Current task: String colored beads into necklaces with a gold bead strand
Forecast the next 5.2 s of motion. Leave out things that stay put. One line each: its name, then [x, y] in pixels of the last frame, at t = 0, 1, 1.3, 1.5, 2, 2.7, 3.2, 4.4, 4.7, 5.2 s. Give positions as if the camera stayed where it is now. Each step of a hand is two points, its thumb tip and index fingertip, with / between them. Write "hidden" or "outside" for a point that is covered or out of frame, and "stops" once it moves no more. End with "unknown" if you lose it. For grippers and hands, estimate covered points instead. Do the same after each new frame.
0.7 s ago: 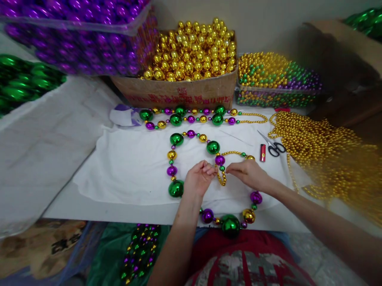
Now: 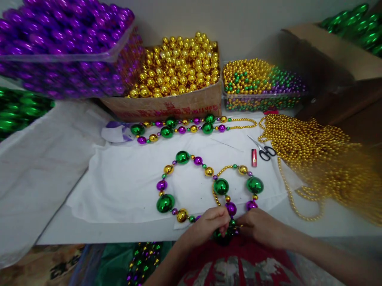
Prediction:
left hand: [232, 220]/[227, 229] [218, 195]/[215, 202] [219, 197]/[216, 203] [221, 195]/[218, 203] [257, 230]/[238, 229] unknown
right hand: [244, 232]/[241, 240] [240, 209]/[244, 219] [242, 211]/[246, 221] [242, 210]/[246, 221] [251, 213]/[259, 226] unknown

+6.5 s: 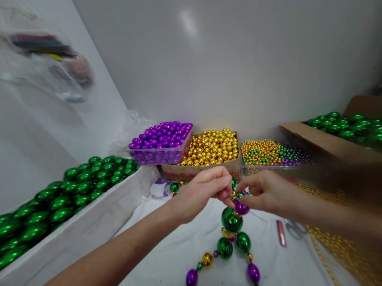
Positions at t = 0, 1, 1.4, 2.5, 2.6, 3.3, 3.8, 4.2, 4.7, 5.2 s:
green, purple and gold bead necklace: [229, 238] [180, 147] [177, 176] [205, 163] [201, 196] [224, 257] [240, 239] [241, 245] [236, 256] [235, 258]

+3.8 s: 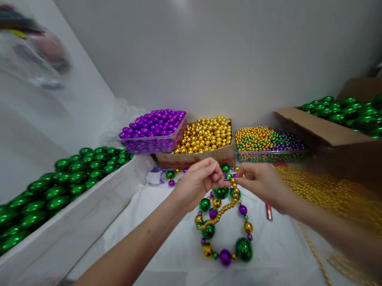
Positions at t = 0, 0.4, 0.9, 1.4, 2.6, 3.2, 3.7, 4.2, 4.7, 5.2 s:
green, purple and gold bead necklace: [223, 214] [229, 222] [225, 231] [223, 233] [221, 231] [213, 246] [212, 251] [218, 256] [217, 254] [217, 252]
left hand: [220, 166]/[216, 175] [215, 216]/[213, 221] [232, 261]/[231, 263] [242, 256]/[242, 263] [216, 236]/[220, 242] [201, 259]/[207, 269] [184, 267]/[185, 274] [202, 246]/[204, 255] [208, 241]/[212, 248] [221, 252]/[220, 254]
right hand: [235, 181]/[239, 185] [235, 243]/[227, 228] [237, 255]/[226, 236] [241, 254]/[229, 238] [228, 228]/[224, 225] [228, 239]/[229, 251] [218, 245]/[221, 257] [234, 238]/[239, 251] [227, 237]/[230, 250] [213, 226]/[214, 237]

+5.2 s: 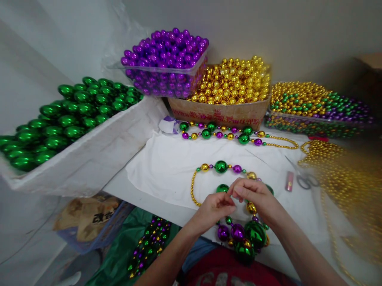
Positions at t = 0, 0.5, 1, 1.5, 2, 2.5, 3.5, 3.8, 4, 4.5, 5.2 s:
green, purple and gold bead necklace: [234, 208] [232, 207] [233, 205] [234, 206] [235, 206] [236, 206] [237, 208] [238, 206] stops
left hand: [237, 207]/[233, 208] [229, 194]/[229, 201] [229, 191]/[229, 199] [231, 188]/[230, 194] [240, 212]/[237, 201] [235, 191]/[230, 194] [242, 194]/[234, 196] [245, 201]/[242, 201] [244, 214]/[247, 208] [239, 190]/[240, 201] [255, 209]/[246, 211]
right hand: [234, 186]/[233, 196] [229, 209]/[232, 206] [231, 203]/[227, 204] [235, 203]/[228, 202] [242, 203]/[244, 207] [238, 201]/[243, 210] [244, 208]/[236, 208] [250, 214]/[250, 218] [252, 210]/[254, 213] stops

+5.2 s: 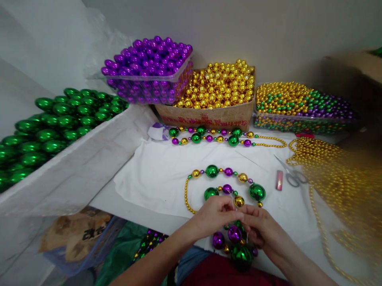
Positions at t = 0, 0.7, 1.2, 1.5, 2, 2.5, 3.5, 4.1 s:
green, purple and gold bead necklace: [228, 213] [231, 212] [235, 213] [230, 212] [235, 210] [233, 212] [218, 208] [217, 206]
left hand: [243, 215]/[234, 218] [245, 206]/[234, 204] [242, 197]/[235, 197] [234, 184]/[239, 192] [236, 179]/[238, 184] [226, 200]/[229, 206] [194, 208]/[193, 218] [196, 208]/[192, 222]
right hand: [238, 215]/[242, 221] [242, 220]/[244, 231] [238, 199]/[239, 200] [236, 195]/[238, 202] [258, 189]/[266, 173] [240, 201]/[239, 216] [229, 189]/[236, 199] [229, 187]/[234, 198]

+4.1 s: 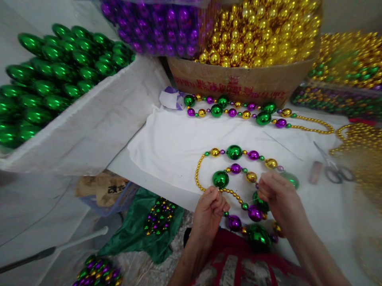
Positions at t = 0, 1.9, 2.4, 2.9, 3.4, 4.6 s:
green, purple and gold bead necklace: [246, 192] [257, 209] [255, 210] [256, 207] [253, 204] [260, 202]
left hand: [218, 190]/[214, 203] [265, 281]/[251, 279] unknown
right hand: [263, 174]/[268, 187] [267, 267]/[265, 271] outside [281, 264]/[281, 282] [277, 228]/[286, 243] [284, 196]/[277, 191]

